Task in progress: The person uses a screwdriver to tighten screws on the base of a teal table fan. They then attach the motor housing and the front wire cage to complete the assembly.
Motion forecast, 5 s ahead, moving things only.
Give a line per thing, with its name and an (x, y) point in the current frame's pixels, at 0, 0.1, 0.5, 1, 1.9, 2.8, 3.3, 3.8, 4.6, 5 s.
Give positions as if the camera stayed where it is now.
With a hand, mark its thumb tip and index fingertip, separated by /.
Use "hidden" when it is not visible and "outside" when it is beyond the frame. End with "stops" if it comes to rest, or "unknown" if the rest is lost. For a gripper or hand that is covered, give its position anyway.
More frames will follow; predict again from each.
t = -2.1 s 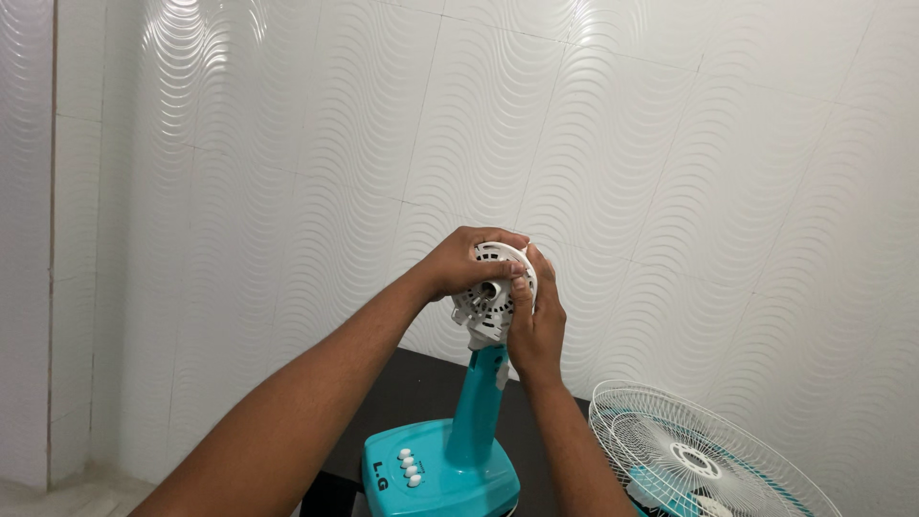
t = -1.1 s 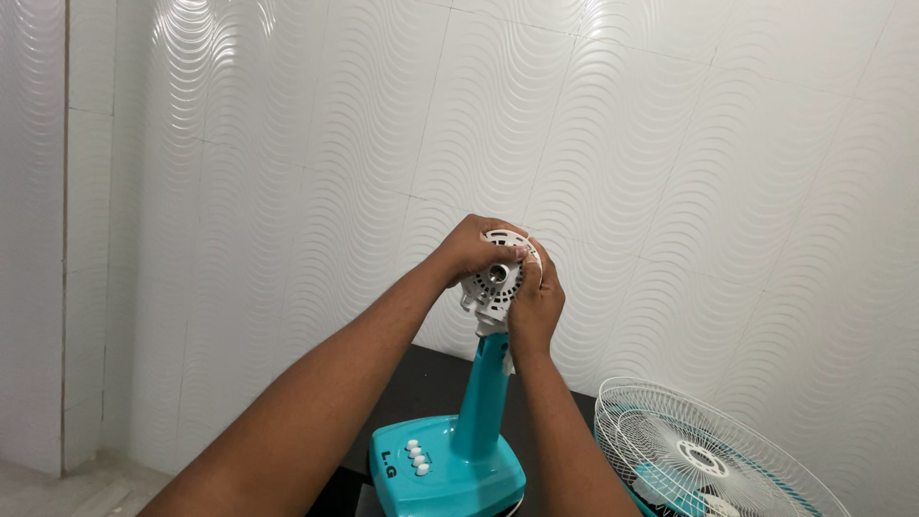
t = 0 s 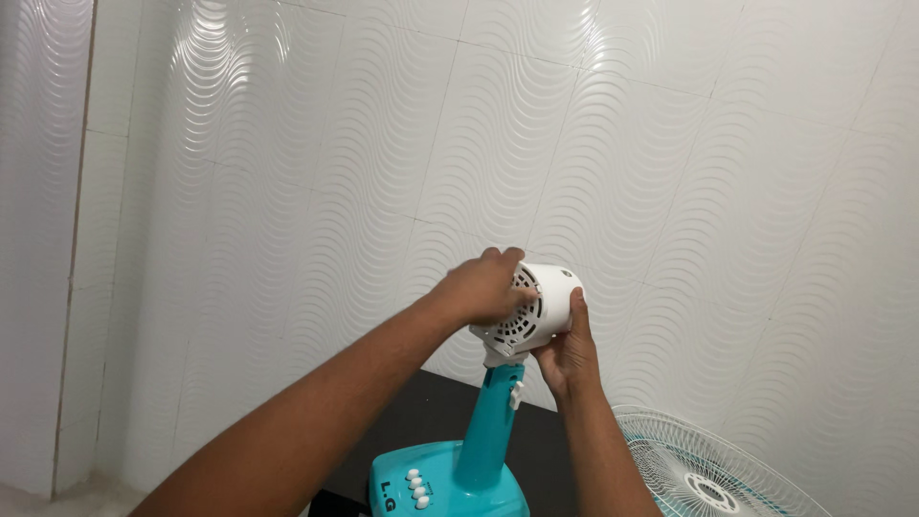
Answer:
left hand: (534, 298)/(515, 253) (545, 314)/(517, 257) (547, 350)/(517, 254) (548, 345)/(518, 256) (495, 288)/(497, 263) (482, 277)/(490, 266) (490, 283)/(498, 273) (492, 280)/(499, 271) (493, 284)/(496, 272) (489, 286)/(489, 271)
right hand: (580, 291)/(554, 289) (581, 289)/(552, 291) (583, 285)/(575, 287) (576, 282)/(571, 292) (534, 287)/(536, 261) (497, 279)/(509, 261) (499, 281)/(514, 248) (501, 279)/(503, 260) (506, 281)/(503, 263) (500, 272)/(515, 259)

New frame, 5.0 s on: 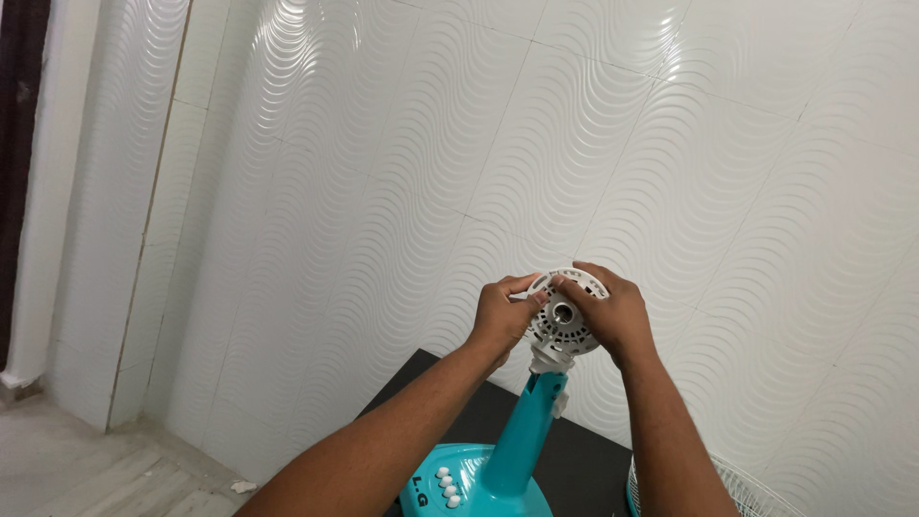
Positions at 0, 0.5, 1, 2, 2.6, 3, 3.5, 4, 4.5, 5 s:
left hand: (545, 294)/(546, 279) (544, 307)/(542, 277) (555, 332)/(555, 328) (539, 325)/(535, 345) (541, 334)/(544, 349) (541, 333)/(542, 349) (540, 335)/(542, 346) (536, 337)/(539, 329) (547, 345)/(540, 325) (565, 430)/(529, 381)
right hand: (560, 282)/(574, 271) (562, 280)/(579, 273) (595, 284)/(591, 270) (561, 349)/(631, 308) (572, 364)/(571, 336) (573, 357)/(567, 341) (573, 357)/(558, 370) (568, 361)/(567, 348) (520, 407)/(551, 400) (498, 444)/(533, 417)

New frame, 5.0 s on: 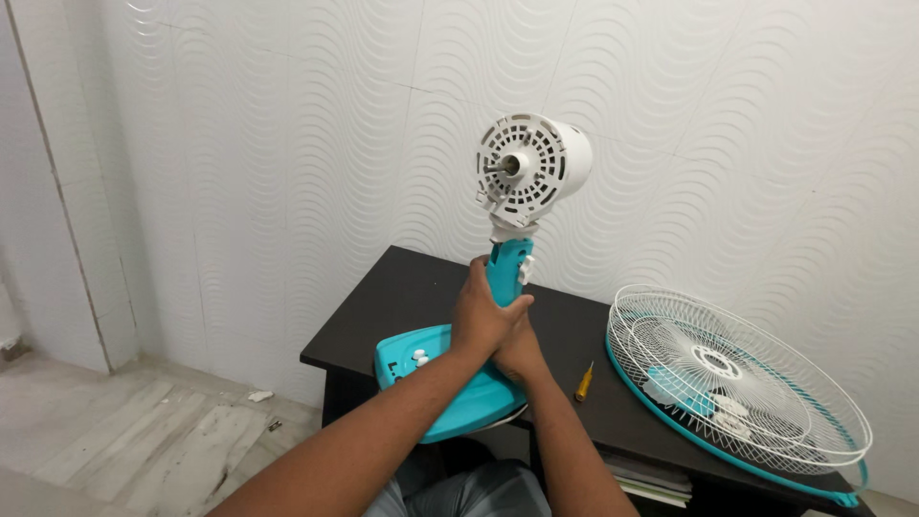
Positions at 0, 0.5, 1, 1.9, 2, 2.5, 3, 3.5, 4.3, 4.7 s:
teal table fan body with white motor: (501, 289) (500, 289) (496, 282) (494, 284) (494, 287) (484, 289) (407, 280) (362, 312) (355, 321) (370, 325)
white wire fan cage: (715, 362) (715, 362) (715, 362) (715, 362) (715, 362) (715, 362) (715, 362) (715, 362) (749, 379) (746, 378)
left hand: (533, 299)/(492, 260) (526, 308)/(500, 271) (517, 307)/(507, 267) (513, 310)/(501, 278) (514, 312)/(501, 278) (539, 251)/(479, 229) (488, 272)/(465, 225) (441, 330)/(444, 285) (420, 341)/(418, 301) (437, 349)/(439, 306)
right hand: (472, 325)/(505, 293) (469, 329)/(505, 305) (464, 324)/(513, 300) (461, 329)/(512, 300) (461, 331)/(513, 300) (445, 326)/(491, 315) (451, 372)/(478, 345) (779, 430)/(773, 455) (809, 463)/(795, 471) (799, 452)/(801, 487)

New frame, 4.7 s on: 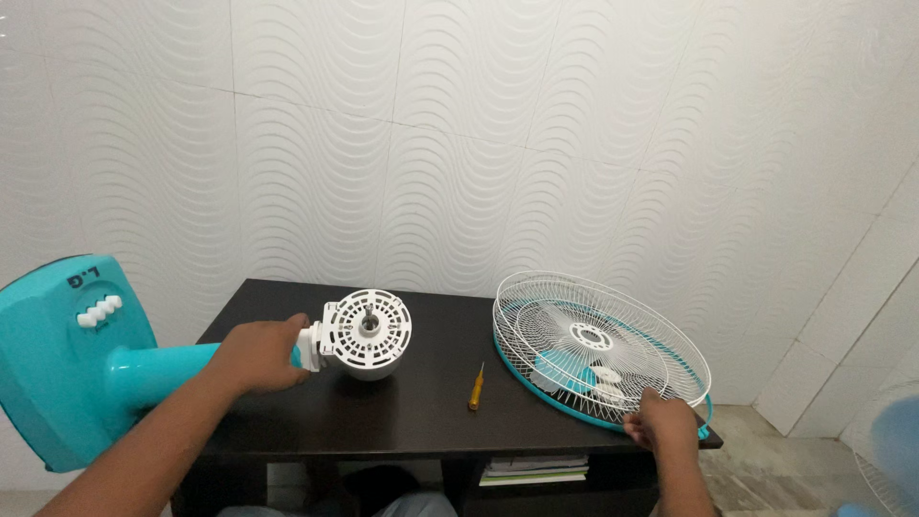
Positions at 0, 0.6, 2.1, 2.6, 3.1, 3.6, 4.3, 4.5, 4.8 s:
teal table fan body with white motor: (215, 366) (217, 361) (190, 387) (192, 389) (183, 385) (181, 384) (187, 378) stops
white wire fan cage: (590, 336) (588, 341) (333, 234) (324, 261) (302, 301) (316, 297) (322, 308) (325, 309) (330, 315)
left hand: (303, 375)/(301, 327) (301, 393)/(305, 343) (300, 396)/(292, 387) (311, 339)/(305, 323) (309, 318)/(302, 305) (266, 340)/(261, 339) (267, 384)/(276, 337) (266, 381)/(277, 331) (258, 380)/(266, 339)
right hand: (648, 387)/(655, 415) (571, 389)/(572, 384) (438, 372)/(425, 362) (434, 391)/(422, 377) (417, 405)/(405, 389) (422, 407)/(412, 397) (444, 424)/(437, 409) (453, 419)/(443, 404) (474, 415)/(462, 402)

